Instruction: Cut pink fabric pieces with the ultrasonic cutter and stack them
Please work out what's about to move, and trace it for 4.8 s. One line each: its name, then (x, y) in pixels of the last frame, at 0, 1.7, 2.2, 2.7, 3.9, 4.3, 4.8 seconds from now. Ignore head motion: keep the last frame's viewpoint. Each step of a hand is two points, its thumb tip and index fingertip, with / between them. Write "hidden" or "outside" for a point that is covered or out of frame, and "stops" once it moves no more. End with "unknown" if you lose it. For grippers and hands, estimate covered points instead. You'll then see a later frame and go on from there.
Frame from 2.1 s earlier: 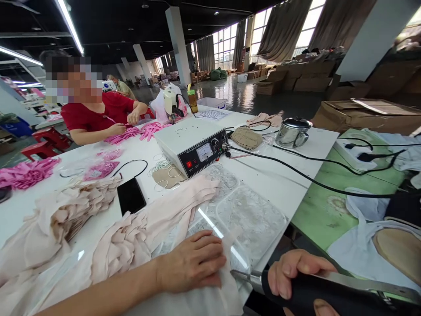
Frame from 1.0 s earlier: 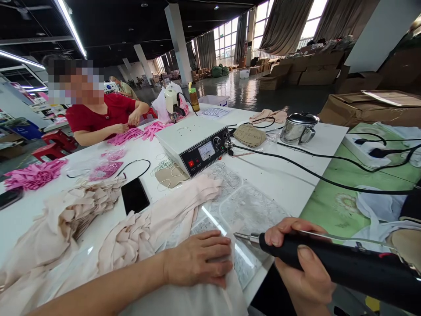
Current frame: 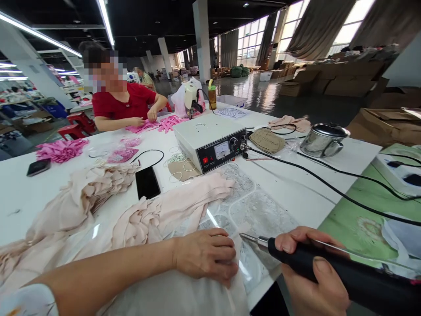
black ultrasonic cutter: (342, 274) (314, 263) (307, 265) (314, 276) (310, 279) (314, 281) (318, 291)
right hand: (314, 254)/(311, 239) (321, 262)/(312, 245) (312, 259)/(308, 254) (318, 271)/(308, 259) (312, 270)/(303, 262) (311, 276)/(304, 268) (315, 283)/(305, 271)

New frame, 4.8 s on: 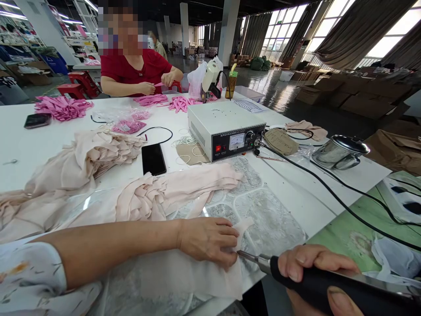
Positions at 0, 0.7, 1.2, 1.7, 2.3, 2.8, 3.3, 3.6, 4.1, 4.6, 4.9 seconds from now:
black ultrasonic cutter: (335, 291) (350, 312) outside outside outside outside outside (392, 295) (381, 286) (364, 259) (362, 258)
pale pink fabric piece: (194, 272) (194, 272) (194, 272) (194, 272) (194, 272) (194, 272) (203, 253) (205, 260) (205, 260) (205, 260) (201, 261)
left hand: (230, 269)/(230, 257) (230, 259)/(235, 257) (227, 262)/(234, 253) (230, 260)/(236, 248) (233, 237)/(235, 240) (239, 227)/(237, 230) (237, 288)/(247, 270) (236, 290)/(245, 270) (227, 289)/(237, 273) (237, 295)/(242, 269) (235, 234)/(235, 238)

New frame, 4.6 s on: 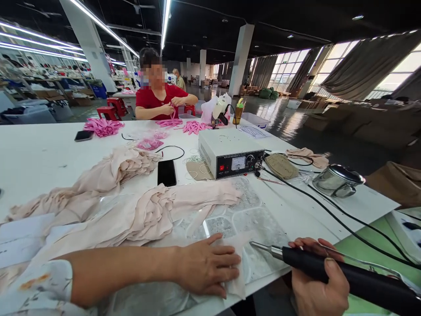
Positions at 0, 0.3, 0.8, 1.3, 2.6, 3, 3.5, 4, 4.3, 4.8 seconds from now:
black ultrasonic cutter: (342, 276) (341, 275) (343, 286) stops
pale pink fabric piece: (204, 265) (199, 265) (202, 270) (204, 274) (205, 266) (207, 266) (205, 267) (207, 268) (208, 268) (210, 265)
left hand: (229, 300)/(236, 278) (231, 245)/(232, 248) (233, 249)/(238, 252) (231, 273)/(233, 275) (238, 251)/(238, 254) (236, 249)/(232, 250) (235, 251)/(232, 253) (239, 255)/(234, 254) (241, 254)/(235, 253) (240, 253)/(234, 251)
right hand: (327, 258)/(322, 245) (308, 249)/(312, 242) (264, 271)/(257, 269) (244, 258)/(241, 261) (240, 249)/(241, 262) (241, 247)/(242, 265) (240, 253)/(244, 265) (242, 252)/(247, 268) (243, 257)/(250, 268) (243, 252)/(246, 265)

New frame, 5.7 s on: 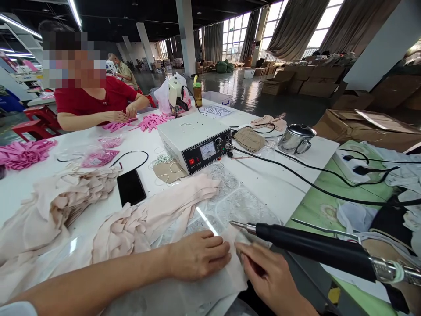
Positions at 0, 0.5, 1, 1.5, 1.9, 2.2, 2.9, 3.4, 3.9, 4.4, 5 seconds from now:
black ultrasonic cutter: (322, 249) (322, 249) (322, 249) (322, 249) (322, 249) (322, 249) (322, 249) (322, 249) (322, 249) (316, 237) (311, 236)
left hand: (223, 262)/(229, 256) (226, 255)/(233, 251) (224, 264)/(234, 263) (221, 265)/(234, 264) (220, 265)/(234, 263) (223, 265)/(235, 257) stops
right hand: (243, 255)/(230, 246) (247, 272)/(233, 265) (247, 244)/(231, 230) (239, 251)/(232, 228) (241, 251)/(234, 229) (242, 252)/(234, 229) (249, 258)/(234, 246) (250, 255)/(235, 242) (259, 253)/(254, 236) (310, 227)/(292, 224) (305, 225)/(290, 220)

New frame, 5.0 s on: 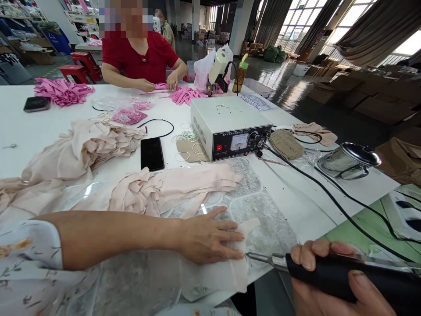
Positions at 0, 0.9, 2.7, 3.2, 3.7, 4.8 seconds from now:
black ultrasonic cutter: (355, 279) (346, 271) (338, 279) (349, 295) outside outside
pale pink fabric piece: (201, 271) (201, 271) (201, 271) (201, 271) (201, 271) (192, 273)
left hand: (226, 259)/(240, 257) (227, 260)/(240, 257) (203, 242)/(209, 237) (200, 243)/(202, 242) (223, 262)/(235, 252) (192, 255)/(197, 247)
right hand: (355, 266)/(336, 252) (329, 258)/(320, 250) (361, 281)/(351, 272) unknown

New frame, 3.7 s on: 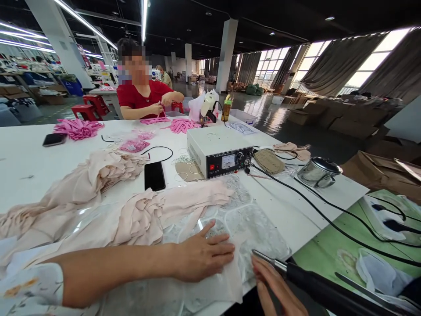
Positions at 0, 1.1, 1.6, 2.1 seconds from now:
pale pink fabric piece: (201, 283) (193, 285) (152, 275) (105, 264)
left hand: (223, 271)/(233, 261) (194, 266)/(199, 259) (188, 277)/(188, 273) (73, 275)/(80, 276)
right hand: (250, 279)/(243, 259) (239, 264)/(230, 249) unknown

